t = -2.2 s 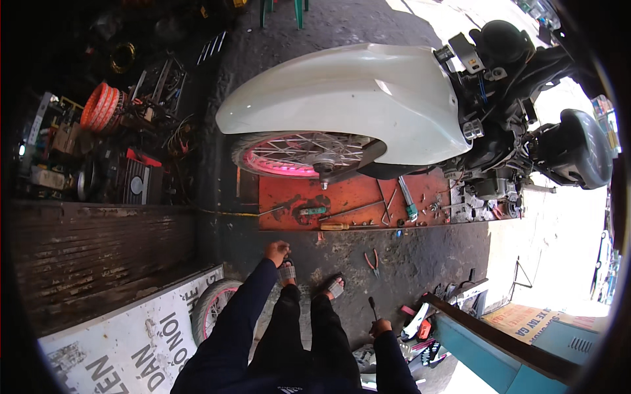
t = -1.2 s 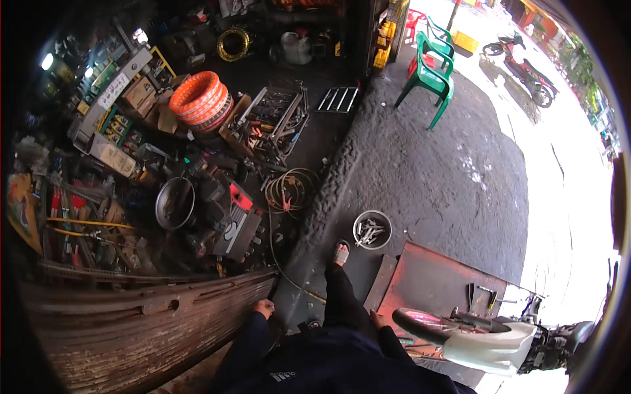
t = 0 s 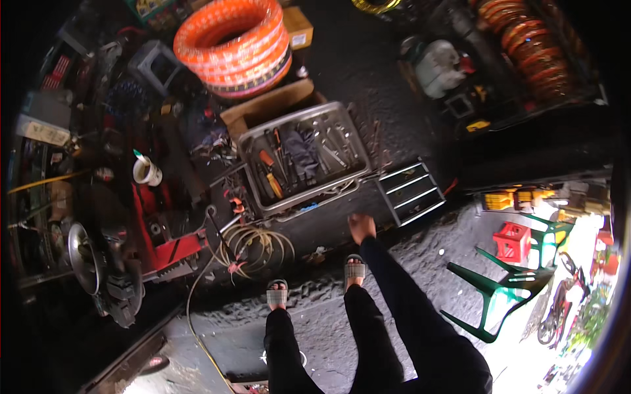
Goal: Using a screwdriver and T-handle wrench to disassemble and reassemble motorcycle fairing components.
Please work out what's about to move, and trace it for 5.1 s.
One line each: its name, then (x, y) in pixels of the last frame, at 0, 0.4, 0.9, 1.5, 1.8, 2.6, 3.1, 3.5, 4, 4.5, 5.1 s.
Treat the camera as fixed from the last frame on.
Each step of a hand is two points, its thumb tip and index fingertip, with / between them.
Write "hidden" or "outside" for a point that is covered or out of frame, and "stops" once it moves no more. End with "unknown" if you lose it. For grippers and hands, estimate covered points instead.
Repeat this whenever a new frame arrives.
silver metal wrench: hidden (333, 154) (312, 251) outside outside outside outside outside outside outside outside
left hand: (269, 313)/(271, 311) (286, 290)/(287, 288) outside outside outside outside outside outside outside outside outside
right hand: (350, 219)/(354, 222) (345, 160)/(346, 162) (318, 259)/(326, 263) outside outside outside outside outside outside outside outside

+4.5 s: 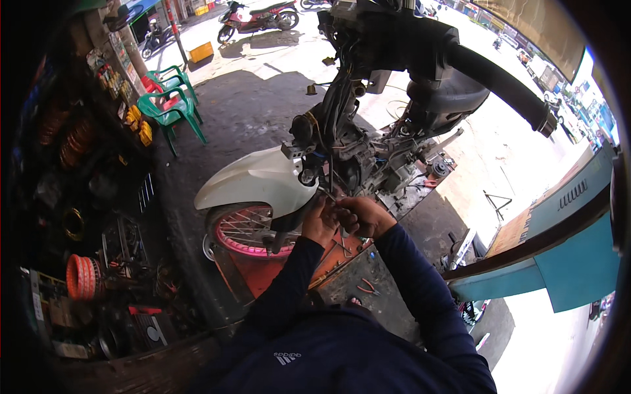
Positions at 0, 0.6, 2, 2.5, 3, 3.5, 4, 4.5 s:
silver metal wrench: (330, 197) (329, 194) (343, 193) (339, 192) (337, 190) (329, 187) (330, 188) (334, 189)
left hand: (321, 198)/(333, 200) (321, 192)/(325, 190) stops
right hand: (340, 202)/(338, 209) (331, 200)/(327, 205) (350, 191)/(346, 191) (356, 189)/(352, 195) (352, 193)/(350, 189) (344, 189)/(344, 186) stops

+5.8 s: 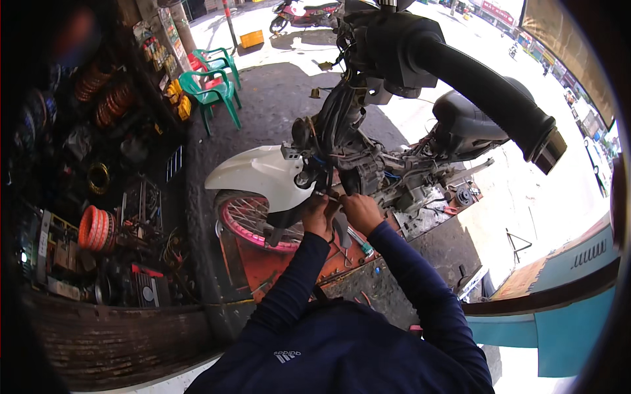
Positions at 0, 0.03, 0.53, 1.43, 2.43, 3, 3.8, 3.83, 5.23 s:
silver metal wrench: (331, 198) (331, 198) (334, 198) (332, 202) (387, 304) (353, 314) (191, 291) (186, 285) (150, 175)
motorcycle front end (white fender, pink wheel, handlebar): (264, 173) (264, 173) (264, 173) (264, 173) (264, 173) (264, 173) (264, 173) (264, 173) (263, 206)
left hand: (328, 198)/(325, 194) (327, 198)/(325, 195) (325, 197)/(323, 196) (322, 196)/(320, 191) (293, 298)/(293, 299) (290, 309)/(288, 307) (188, 291)/(189, 291) (184, 285)/(186, 287) (149, 178)/(146, 182)
right hand: (345, 209)/(348, 201) (345, 209)/(347, 201) (346, 207)/(349, 202) (346, 211)/(347, 209) (395, 313)/(396, 311) (361, 321)/(365, 320) (178, 274)/(186, 274) (177, 261)/(185, 260) (226, 244)/(232, 246)

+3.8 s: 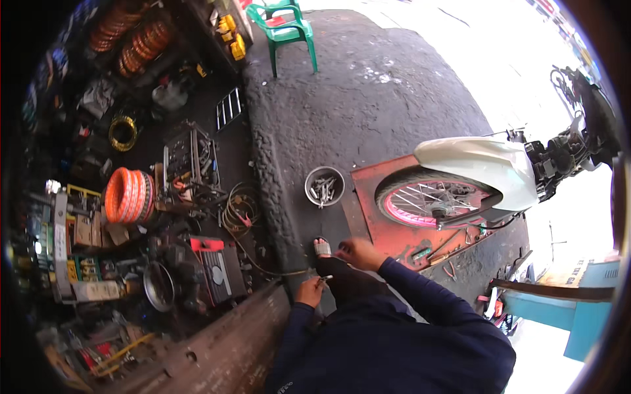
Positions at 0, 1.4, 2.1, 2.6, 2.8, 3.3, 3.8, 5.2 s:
silver metal wrench: (324, 279) (225, 123) (329, 101) (454, 130) (493, 152) (512, 181) (515, 181) (517, 163)
motorcycle front end (white fender, pink wheel, handlebar): (481, 167) (490, 203) (491, 202) (499, 225) (499, 226) (504, 219) stops
left hand: (325, 279)/(322, 281) (224, 127)/(218, 132) (326, 104)/(322, 106) (456, 131)/(452, 136) (493, 150)/(491, 155) (514, 179)/(513, 187) (516, 179)/(515, 185) (518, 153)/(521, 158)
right hand: (338, 256)/(343, 252) (407, 229)/(411, 231) (399, 229)/(405, 228) (408, 243)/(415, 246) (421, 237)/(426, 242) (472, 162)/(472, 170) (487, 165)/(488, 169) (518, 173)/(519, 173)

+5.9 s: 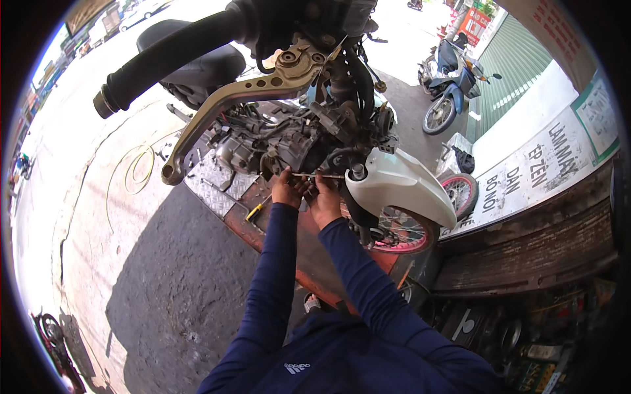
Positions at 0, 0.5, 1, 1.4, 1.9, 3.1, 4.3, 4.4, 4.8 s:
left hand: (286, 168)/(293, 171) (296, 174)/(292, 165) (298, 171)/(295, 174) (282, 162)/(288, 159) (286, 172)/(290, 170) (293, 165)/(292, 168) (293, 171)/(295, 168) stops

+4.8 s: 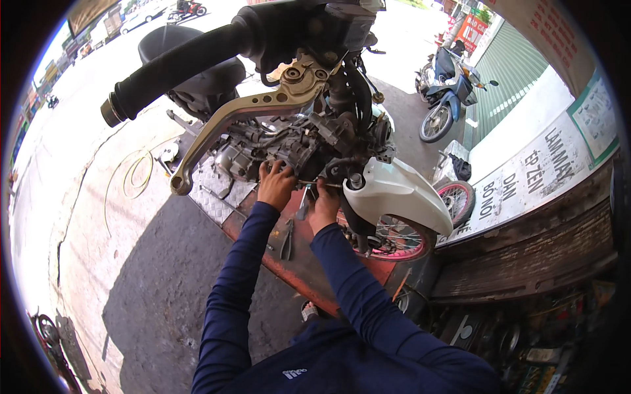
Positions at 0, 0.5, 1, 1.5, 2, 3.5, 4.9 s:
silver metal wrench: (312, 182) (314, 184) (317, 184) (312, 181) (322, 189) hidden (346, 227)
motorcycle front end (white fender, pink wheel, handlebar): (395, 192) (395, 192) (395, 192) (382, 209) (397, 191) (399, 179) (399, 179)
left hand: (291, 182)/(294, 180) (294, 186)/(296, 181) (297, 189)/(301, 181) (81, 128)/(106, 71) (201, 76)/outside (345, 193)/(343, 188) (337, 196)/(336, 188)
right hand: (323, 177)/(321, 179) (321, 178)/(321, 180) (325, 181)/(323, 180) (318, 178)/(317, 175) (324, 183)/(320, 181) (334, 196)/(326, 186) (338, 233)/(335, 235)

